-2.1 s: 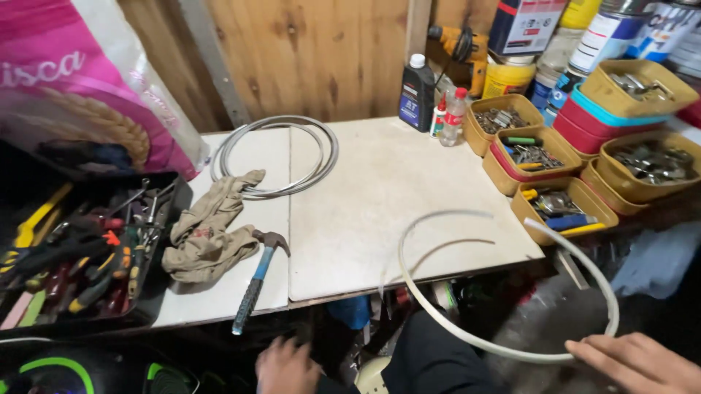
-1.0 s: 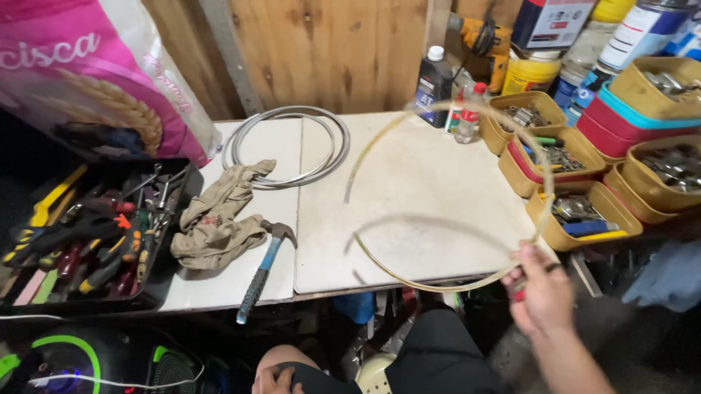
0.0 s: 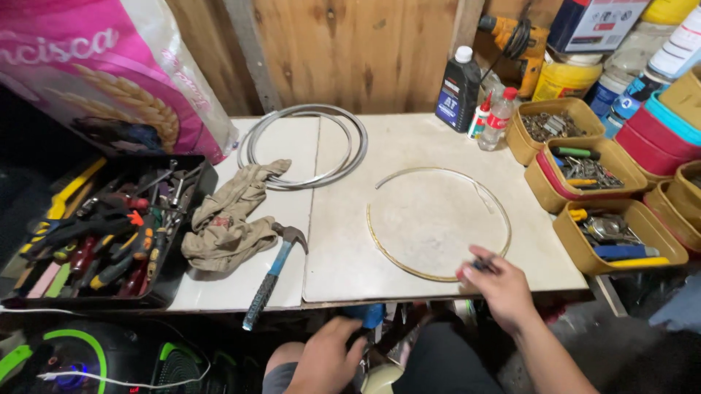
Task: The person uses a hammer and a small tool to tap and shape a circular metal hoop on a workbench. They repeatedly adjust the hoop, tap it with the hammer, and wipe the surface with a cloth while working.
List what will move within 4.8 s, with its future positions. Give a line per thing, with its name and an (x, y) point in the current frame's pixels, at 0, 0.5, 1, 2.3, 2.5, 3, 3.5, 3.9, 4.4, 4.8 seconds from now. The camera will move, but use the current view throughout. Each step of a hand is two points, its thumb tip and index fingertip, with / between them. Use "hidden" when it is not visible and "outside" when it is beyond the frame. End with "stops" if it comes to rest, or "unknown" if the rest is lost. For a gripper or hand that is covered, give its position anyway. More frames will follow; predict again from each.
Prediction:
gold open metal hoop: (439, 224) (440, 222) (441, 220) (441, 243) (447, 254) (456, 272) (486, 264) (474, 281) (478, 292) (491, 292)
small red-handled tool: (482, 266) (433, 258) (408, 264) hidden hidden (377, 240) (395, 234) (400, 235) (416, 228) (419, 226)
left hand: (362, 340)/(360, 324) (368, 255)/(370, 245) (380, 246)/(375, 251) (379, 271)/(371, 276) (379, 276)/(373, 284) (378, 280)/(374, 292) (387, 314)/(383, 325) (383, 358)/(376, 368) unknown
right hand: (466, 268)/(471, 250) (425, 264)/(419, 253) (394, 265)/(404, 265) (361, 250)/(373, 250) (363, 250)/(374, 250) (361, 254)/(368, 254) (378, 237)/(382, 240) (387, 231)/(386, 235) (401, 226)/(400, 225) (407, 218)/(406, 221)

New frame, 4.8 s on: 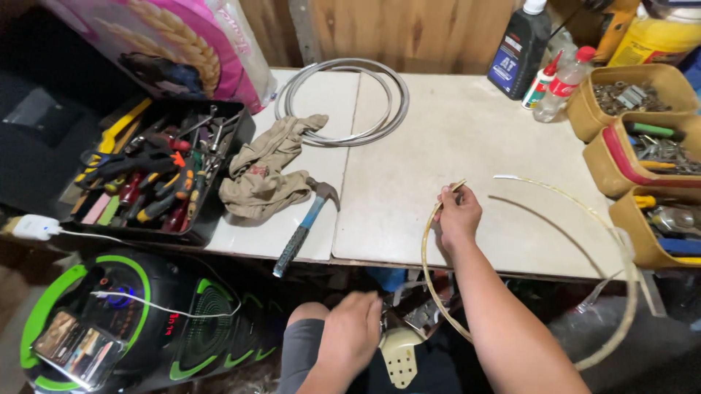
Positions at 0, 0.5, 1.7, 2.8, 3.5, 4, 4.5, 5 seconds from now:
gold open metal hoop: (528, 274) (506, 252) (528, 259) (535, 260) (515, 250) (515, 256) (518, 254) (514, 205)
small red-handled tool: (458, 197) (453, 187) (454, 214) (471, 202) (452, 206) (446, 212) (439, 218) (454, 202)
left hand: (378, 303)/(380, 301) (422, 270)/(424, 279) (432, 321)/(431, 337) (369, 363)/(373, 384) (433, 264)/(433, 284) (427, 257)/(430, 269) (435, 257)/(426, 280) (285, 202)/(263, 165)
right hand: (446, 187)/(445, 190) (440, 181)/(447, 199) (439, 206)/(434, 211) (464, 191)/(454, 210) (441, 193)/(436, 207) (419, 215)/(423, 221) (423, 212)/(424, 223) (435, 216)/(445, 220)

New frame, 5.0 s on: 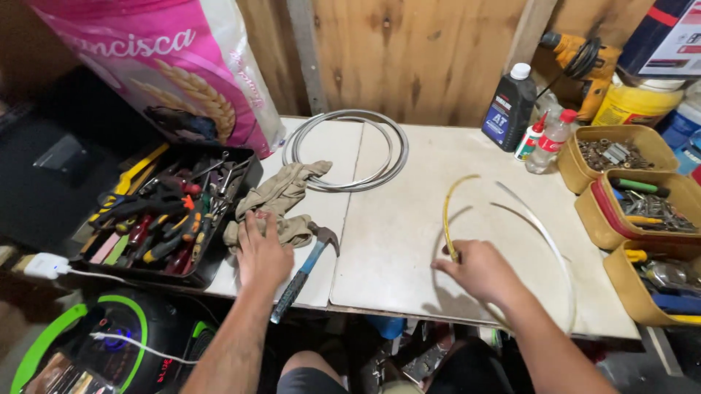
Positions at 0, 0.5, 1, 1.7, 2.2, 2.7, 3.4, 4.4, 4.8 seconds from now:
gold open metal hoop: (508, 257) (562, 244) (564, 245) (508, 266) (508, 265) (508, 265) (501, 257) (412, 246) (439, 253)
stained beige cloth: (275, 204) (378, 163) (417, 285) (256, 175) (265, 213) (265, 213) (265, 213) (266, 211) (264, 205)
small red-handled tool: (450, 252) (573, 256) (567, 284) (466, 291) hidden hidden hidden hidden hidden
left hand: (288, 245)/(270, 209) (411, 181)/(412, 156) (414, 319)/(434, 297) (214, 202)/(214, 184) (323, 365)/(313, 347) (400, 368)/(404, 361) (459, 309)/(459, 296) (297, 249)/(290, 234) (308, 239)/(309, 233)
right hand: (432, 265)/(442, 269) (540, 256)/(554, 239) (533, 287)/(540, 273) (452, 301)/(453, 303) (417, 364)/(410, 354) (425, 363)/(420, 354) (534, 322)/(536, 319) (417, 321)/(416, 304) (474, 317)/(471, 307)

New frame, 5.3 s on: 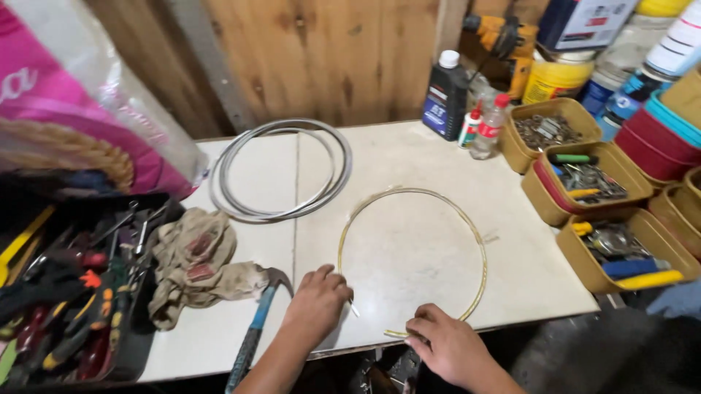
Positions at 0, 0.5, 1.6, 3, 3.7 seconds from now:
gold open metal hoop: (412, 263) (408, 257) (396, 253) (416, 270) (414, 275)
left hand: (342, 300)/(347, 296) (390, 324)/(383, 317) (406, 322)/(398, 321) (335, 348)/(324, 321) (328, 354)/(315, 323)
right hand: (408, 341)/(409, 329) (431, 330)/(436, 328) (430, 324)/(429, 317) (473, 346)/(465, 338) (481, 350)/(473, 346)

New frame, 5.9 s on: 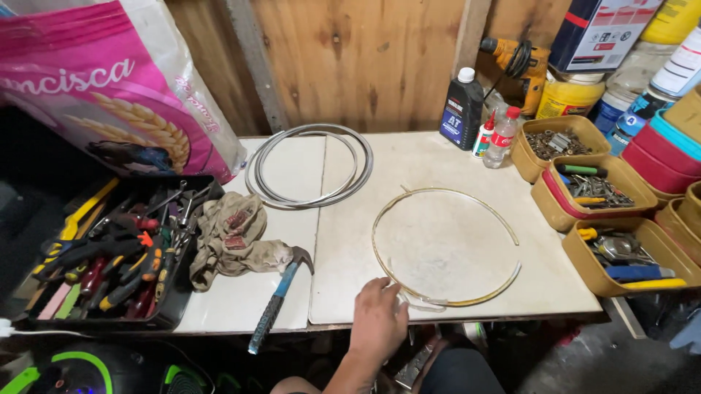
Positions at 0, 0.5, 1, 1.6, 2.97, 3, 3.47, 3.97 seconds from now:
gold open metal hoop: (446, 246) (442, 244) (443, 243) (444, 244) (444, 240) (444, 240) (441, 244) (432, 231)
left hand: (406, 305)/(399, 287) (389, 282)/(385, 264) (394, 287)/(388, 267) (398, 287)/(390, 266) (395, 289)/(388, 269) (394, 289)/(388, 269) (389, 290)/(389, 266) (403, 294)/(395, 268)

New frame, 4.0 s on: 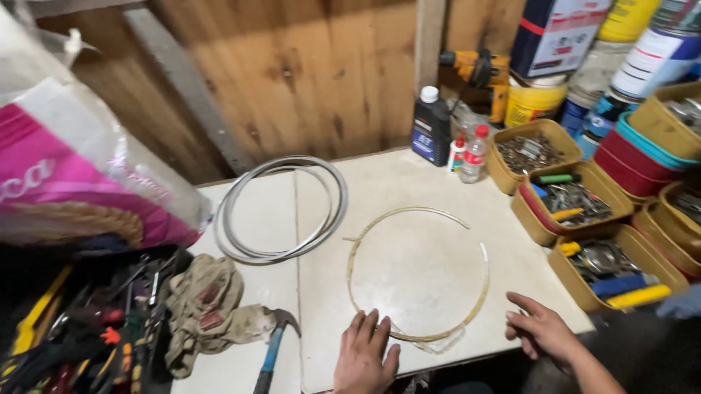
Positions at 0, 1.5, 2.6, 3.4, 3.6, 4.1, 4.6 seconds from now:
silver open metal hoop: (275, 212) (282, 217) (421, 277) (421, 277) (421, 277) (422, 278) (393, 259)
left hand: (398, 346)/(387, 317) (305, 266)/(313, 249) (392, 342)/(400, 332) (354, 327)/(356, 316) (340, 316)/(346, 301) (363, 290)/(350, 291) (329, 273)/(328, 270)

